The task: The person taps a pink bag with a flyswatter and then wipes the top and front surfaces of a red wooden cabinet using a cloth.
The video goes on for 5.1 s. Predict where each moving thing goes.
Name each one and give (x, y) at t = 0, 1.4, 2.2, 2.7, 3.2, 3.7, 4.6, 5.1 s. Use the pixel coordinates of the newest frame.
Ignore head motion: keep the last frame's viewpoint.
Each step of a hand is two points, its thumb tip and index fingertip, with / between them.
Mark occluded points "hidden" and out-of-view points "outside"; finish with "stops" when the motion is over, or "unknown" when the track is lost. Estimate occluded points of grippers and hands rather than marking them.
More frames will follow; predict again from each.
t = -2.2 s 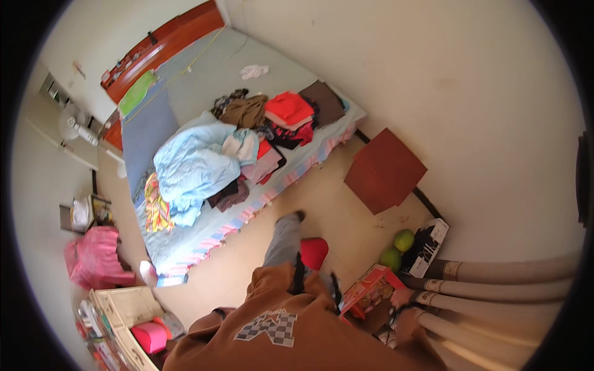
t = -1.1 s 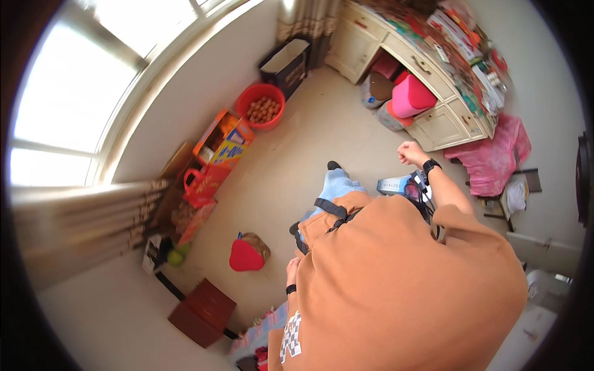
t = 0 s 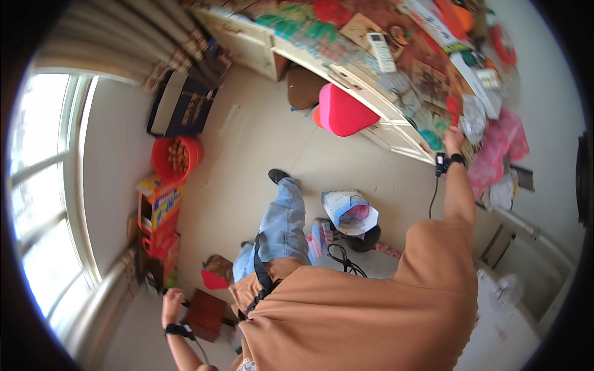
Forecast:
white terry cloth: (472, 119) (351, 178) (186, 335) (184, 355) (191, 354) (207, 335) (197, 324) (195, 319)
left hand: (177, 291)/(179, 288) (265, 304)/(266, 301) (269, 300)/(270, 296) (242, 315)/(241, 313) (228, 331)/(229, 331) (213, 318)/(212, 319) (203, 307)/(203, 304) (200, 309)/(202, 307)
right hand: (446, 127)/(446, 125) (334, 158)/(335, 157) (163, 319)/(166, 320) (172, 339)/(174, 340) (177, 345)/(179, 343) (199, 330)/(200, 331) (194, 319)/(192, 318) (190, 310)/(187, 310)

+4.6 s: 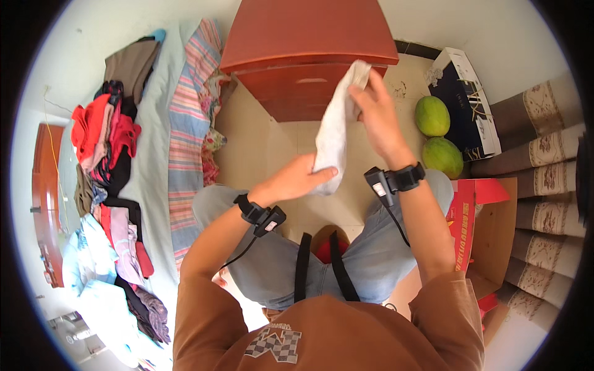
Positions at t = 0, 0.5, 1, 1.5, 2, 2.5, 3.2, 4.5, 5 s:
white terry cloth: (334, 128) (347, 123) (362, 108) (337, 112) (380, 115) (356, 107) (317, 122) (262, 119) (286, 106)
left hand: (333, 163)/(334, 159) (340, 140)/(334, 138) (356, 135)/(345, 133) (331, 141)/(326, 138) (368, 131)/(361, 129) (343, 129)/(339, 127) (315, 140)/(312, 137) (274, 142)/(272, 132) (301, 135)/(295, 126)
right hand: (354, 79)/(357, 63) (371, 80)/(381, 66) (373, 83)/(382, 66) (341, 85)/(347, 67) (386, 87)/(399, 73) (368, 84)/(382, 60) (314, 86)/(324, 62) (247, 92)/(238, 72) (281, 90)/(270, 70)

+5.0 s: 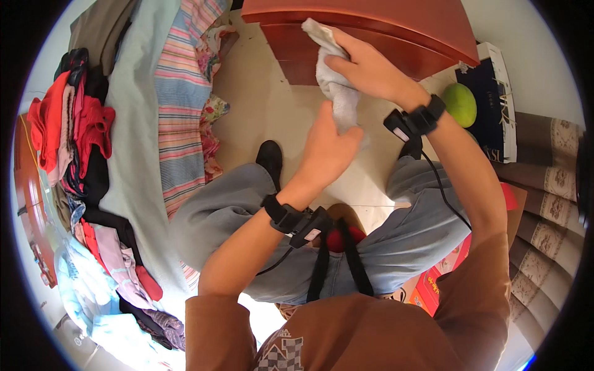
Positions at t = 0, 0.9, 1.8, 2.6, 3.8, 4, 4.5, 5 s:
white terry cloth: (336, 82) (406, 123) (401, 117) (400, 128) (443, 134) (442, 133) (391, 165) (381, 185)
left hand: (354, 126)/(341, 109) (356, 115)/(353, 92) (366, 116)/(369, 94) (363, 120)/(364, 109) (379, 151)/(383, 134) (400, 254)/(408, 247) (366, 320)/(378, 308) (384, 288)/(382, 284)
right hand: (332, 59)/(316, 29) (428, 146)/(412, 88) (438, 134)/(402, 87) (445, 132)/(431, 125) (460, 129)/(449, 113) (458, 129)/(447, 118) (387, 180)/(377, 152) (378, 205)/(368, 177)

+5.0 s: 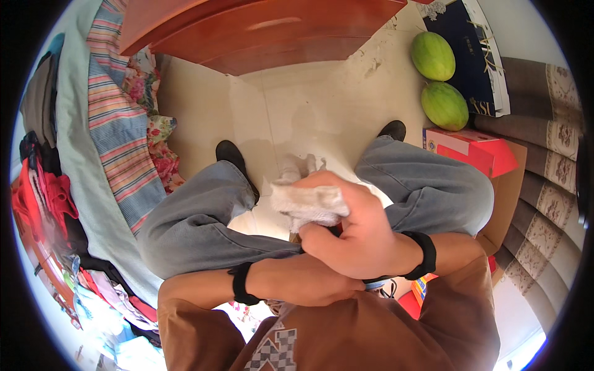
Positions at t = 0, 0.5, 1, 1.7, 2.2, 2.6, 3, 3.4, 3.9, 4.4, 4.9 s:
white terry cloth: (308, 197) (313, 195) (304, 218) (296, 206) (307, 196) (315, 193) (344, 96) (301, 90) (289, 79) (288, 74) (271, 74)
left hand: (350, 297)/(349, 290) (352, 287)/(356, 282) (306, 337)/(302, 331) (359, 295)/(367, 275) (361, 285)/(365, 277) (358, 279)/(358, 273) (379, 245)/(380, 218) (352, 182)/(359, 198) (279, 105)/(269, 82) (285, 95)/(289, 100) (275, 100)/(280, 104)
right hand: (309, 221)/(286, 192) (317, 231)/(297, 202) (302, 254)/(281, 237) (299, 234)/(283, 212) (305, 221)/(288, 191) (311, 214)/(293, 183) (333, 111)/(331, 72) (302, 64)/(296, 52) (306, 39)/(295, 39) (310, 26)/(302, 27) (287, 25)/(281, 26)

